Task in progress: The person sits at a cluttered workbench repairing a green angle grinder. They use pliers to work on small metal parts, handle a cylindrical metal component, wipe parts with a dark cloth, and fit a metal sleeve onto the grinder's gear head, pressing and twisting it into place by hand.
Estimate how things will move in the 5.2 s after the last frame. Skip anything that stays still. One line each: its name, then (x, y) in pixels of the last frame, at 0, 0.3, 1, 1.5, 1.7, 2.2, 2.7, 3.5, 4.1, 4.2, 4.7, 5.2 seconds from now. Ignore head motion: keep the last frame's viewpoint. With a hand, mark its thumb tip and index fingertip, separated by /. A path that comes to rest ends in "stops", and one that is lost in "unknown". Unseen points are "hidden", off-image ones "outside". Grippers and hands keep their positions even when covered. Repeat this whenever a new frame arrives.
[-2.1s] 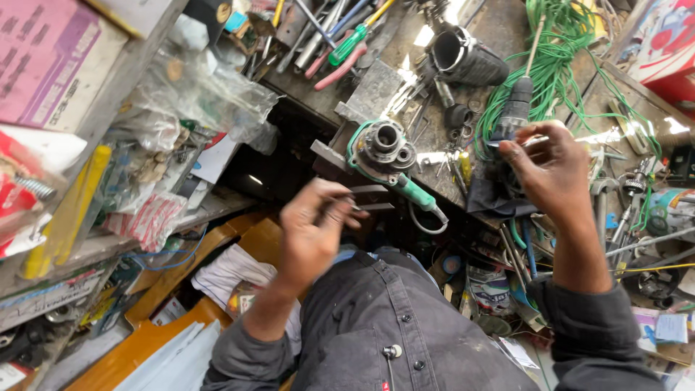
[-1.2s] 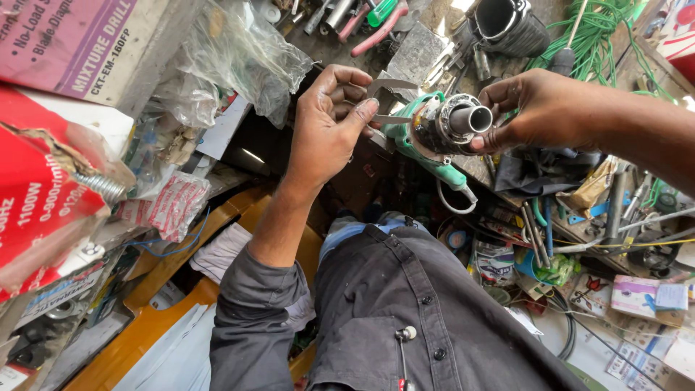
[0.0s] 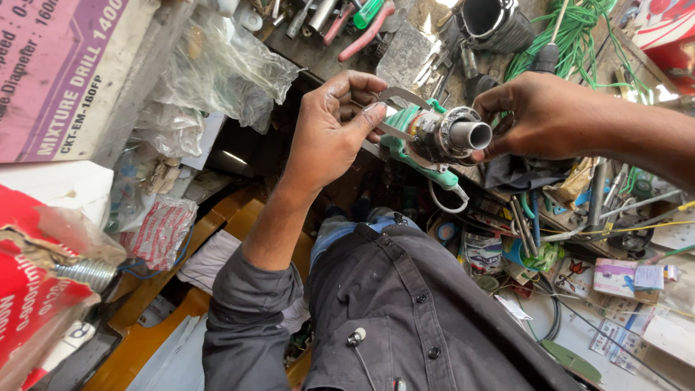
green power tool with metal gear head: (434, 139) (437, 138) (436, 138) (434, 138) (434, 137) (433, 137) (433, 137) (433, 137) (453, 145) (452, 147) (463, 148) (452, 141)
flat U-shaped metal fork plate: (391, 109) (397, 107) (385, 104) (383, 105) (379, 105) (378, 102) (375, 108) (380, 107) (453, 106) (453, 106) (458, 106) (436, 100)
left hand: (384, 107)/(386, 88) (387, 105)/(390, 86) (377, 103)/(379, 83) (374, 104)/(375, 83) (368, 103)/(368, 82) (369, 104)/(369, 82) (364, 109)/(362, 88) (366, 113)/(381, 83) (452, 150)/(468, 115) (451, 150)/(467, 114) (445, 151)/(470, 117) (456, 168)/(461, 102)
right hand: (476, 162)/(477, 122) (472, 160)/(478, 111) (466, 161)/(460, 112) (467, 161)/(458, 116) (465, 155)/(457, 116) (463, 157)/(462, 128) (468, 152)/(464, 127) (462, 156)/(454, 124) (456, 164)/(460, 136) (458, 161)/(468, 133) (465, 145)/(476, 135) (466, 155)/(462, 126)

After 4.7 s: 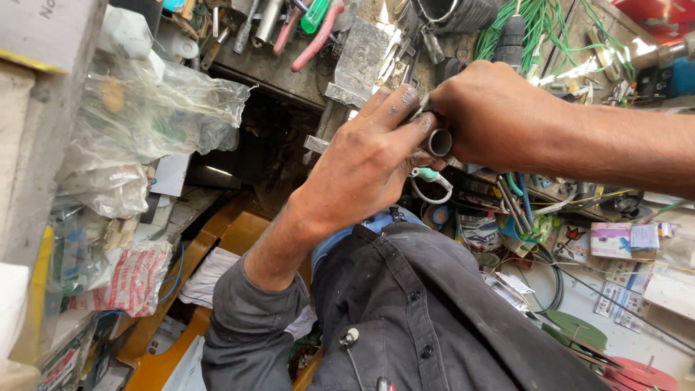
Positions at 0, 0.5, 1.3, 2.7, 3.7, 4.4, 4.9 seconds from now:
green power tool with metal gear head: (430, 150) (411, 140) (399, 146) (410, 137) stops
flat U-shaped metal fork plate: (419, 106) (394, 105) (416, 106) (428, 101) (428, 105) stops
steel claw hammer: (584, 167) (584, 167) (584, 167) (501, 136) (486, 145) (468, 142) (506, 154)
left hand: (413, 155)/(432, 117) (427, 171)/(419, 104) (413, 178)/(425, 136) (426, 172)/(431, 131) (428, 176)/(433, 134) stops
right hand: (436, 141)/(447, 128) (438, 151)/(430, 121) (634, 66)/(625, 53) (517, 170)/(527, 152) (505, 171)/(508, 143) (502, 177)/(502, 156) (512, 177)/(518, 151)

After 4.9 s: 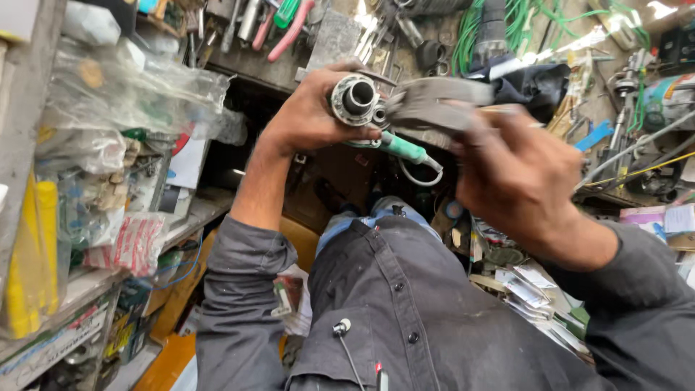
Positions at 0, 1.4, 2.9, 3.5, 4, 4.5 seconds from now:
flat U-shaped metal fork plate: (376, 77) (281, 90) (328, 84) (335, 86) (335, 88) (346, 95)
steel claw hammer: (440, 109) (605, 104) (509, 187) (509, 187) (509, 187) hidden
left hand: (377, 144)/(382, 104) (279, 98)/(269, 56) (321, 80)/(318, 69) (326, 83)/(323, 70) (326, 86)/(322, 77) (341, 96)/(344, 85)
right hand: (452, 133)/(446, 103) (590, 128)/(607, 110) (402, 104)/(401, 80) (407, 105)/(392, 78) (403, 104)/(388, 75) (401, 107)/(388, 78)

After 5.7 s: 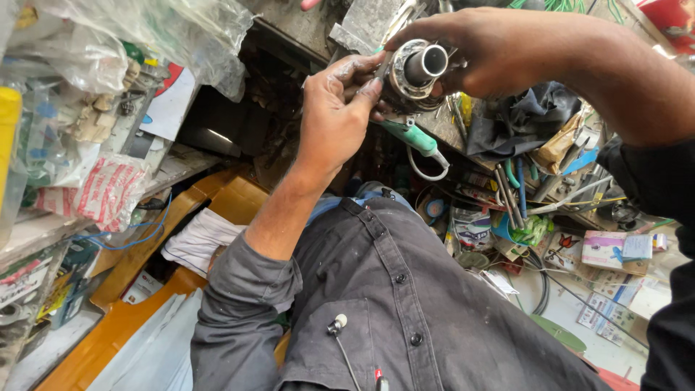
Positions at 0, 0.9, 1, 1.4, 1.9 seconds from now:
left hand: (381, 82)/(388, 55) (395, 98)/(381, 63) (403, 99)/(384, 64) (432, 101)/(386, 70) (433, 98)/(388, 70)
right hand: (440, 96)/(388, 43) (443, 90)/(386, 45) (447, 88)/(391, 46) (453, 86)/(399, 42) (455, 83)/(398, 46)

